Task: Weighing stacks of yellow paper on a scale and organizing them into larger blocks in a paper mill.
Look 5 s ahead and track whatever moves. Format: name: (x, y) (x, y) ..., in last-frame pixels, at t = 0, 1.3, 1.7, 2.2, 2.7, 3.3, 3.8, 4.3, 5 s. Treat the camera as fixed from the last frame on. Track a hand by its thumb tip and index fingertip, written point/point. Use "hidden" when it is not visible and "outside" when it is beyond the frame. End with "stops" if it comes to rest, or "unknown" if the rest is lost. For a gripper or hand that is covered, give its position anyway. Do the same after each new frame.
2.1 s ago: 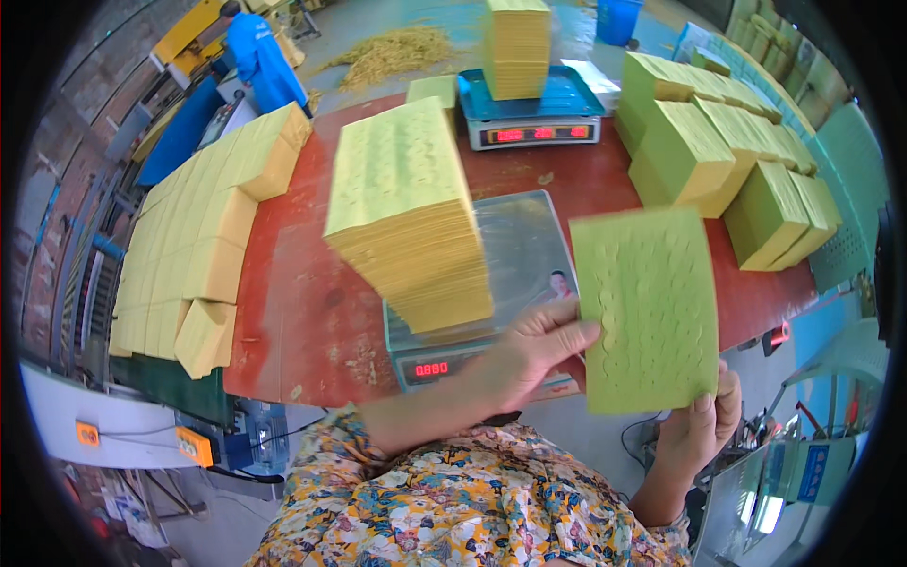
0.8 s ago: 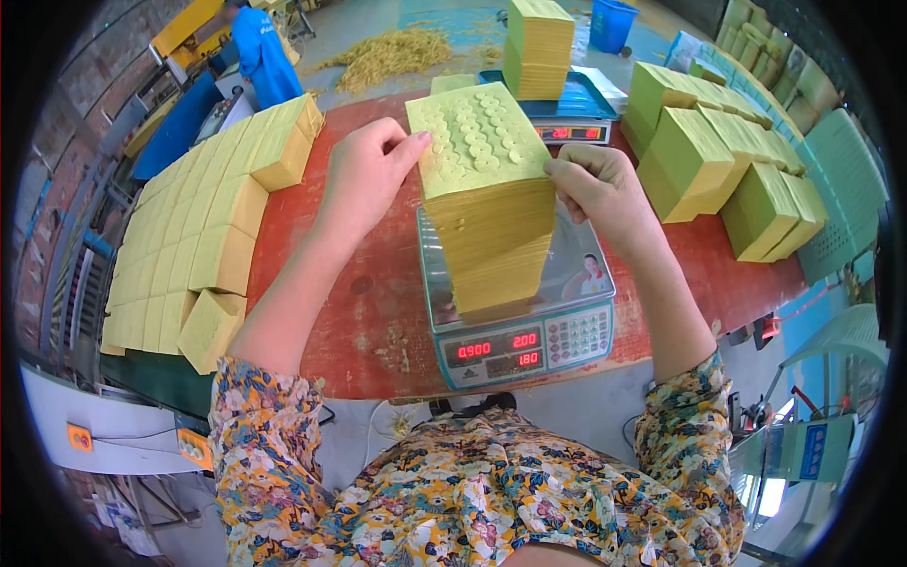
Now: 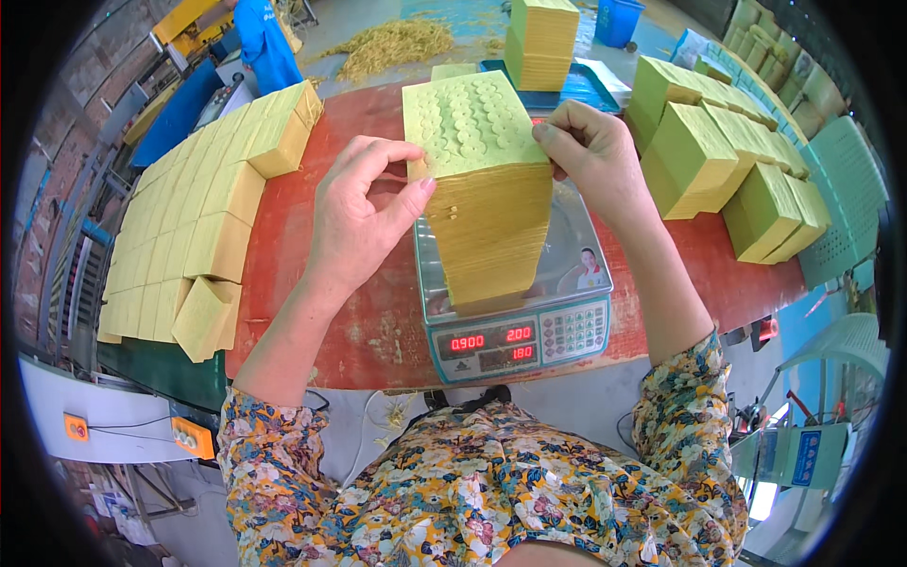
thin bunch of embossed yellow sheets: hidden hidden hidden hidden (407, 77) (445, 76) (431, 65) (339, 343) (289, 382)
left hand: (426, 182)/(420, 155) (341, 362)/(338, 352) (366, 371)/(370, 364) (348, 338)/(356, 332) (321, 215)/(329, 213) (447, 98)/(446, 91) (415, 70)/(416, 72) (336, 386)/(338, 378) (298, 355)/(309, 367)
right hand: (539, 131)/(549, 150) (633, 249)/(630, 263) (649, 258)/(645, 270) (540, 323)/(540, 334) (364, 360)/(362, 349) (368, 374)/(364, 354) (368, 368)/(366, 351) (404, 338)/(376, 348) (408, 369)/(396, 339)

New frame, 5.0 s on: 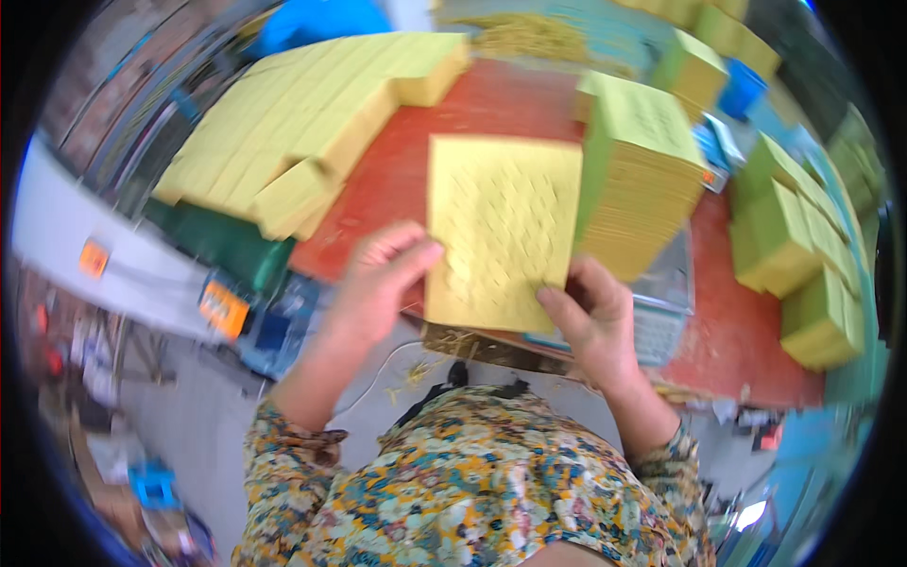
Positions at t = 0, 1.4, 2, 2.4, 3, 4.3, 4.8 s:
tall stack of yellow paper: (638, 177) (638, 177) (638, 177) (638, 177) (638, 177) (624, 225) (757, 313)
thin bunch of embossed yellow sheets: (500, 232) (653, 120) hidden hidden hidden hidden hidden
left hand: (435, 245)/(439, 261) (613, 101)/(593, 113) (487, 128)/(481, 152) (383, 198)/(382, 221) (465, 132)/(475, 158) (597, 144)/(599, 170) (763, 281)/(746, 285)
right hand: (539, 294)/(538, 265) (681, 135)/(685, 123) (717, 222)/(709, 208) (701, 283)/(694, 274) (677, 228)/(666, 223) (614, 307)/(588, 294) (750, 361)/(737, 348)

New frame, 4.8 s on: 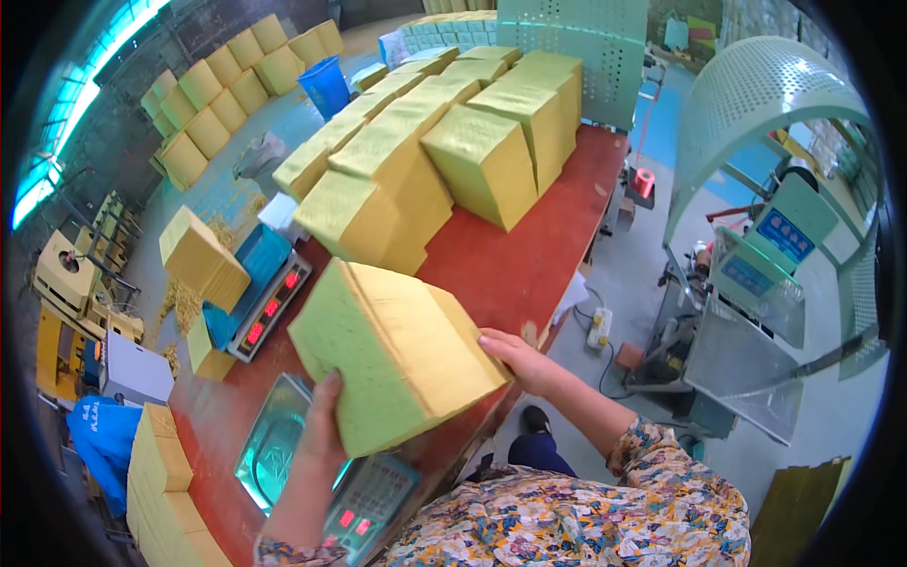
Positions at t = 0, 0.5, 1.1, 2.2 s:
tall stack of yellow paper: (394, 354) (459, 229) (471, 208) (454, 190)
left hand: (333, 373)/(357, 359) (426, 216)/(438, 231) (488, 255)/(456, 194) (480, 231)/(448, 178)
right hand: (480, 337)/(465, 335) (508, 232)/(503, 244) (513, 299)/(518, 290) (504, 271)/(504, 265)

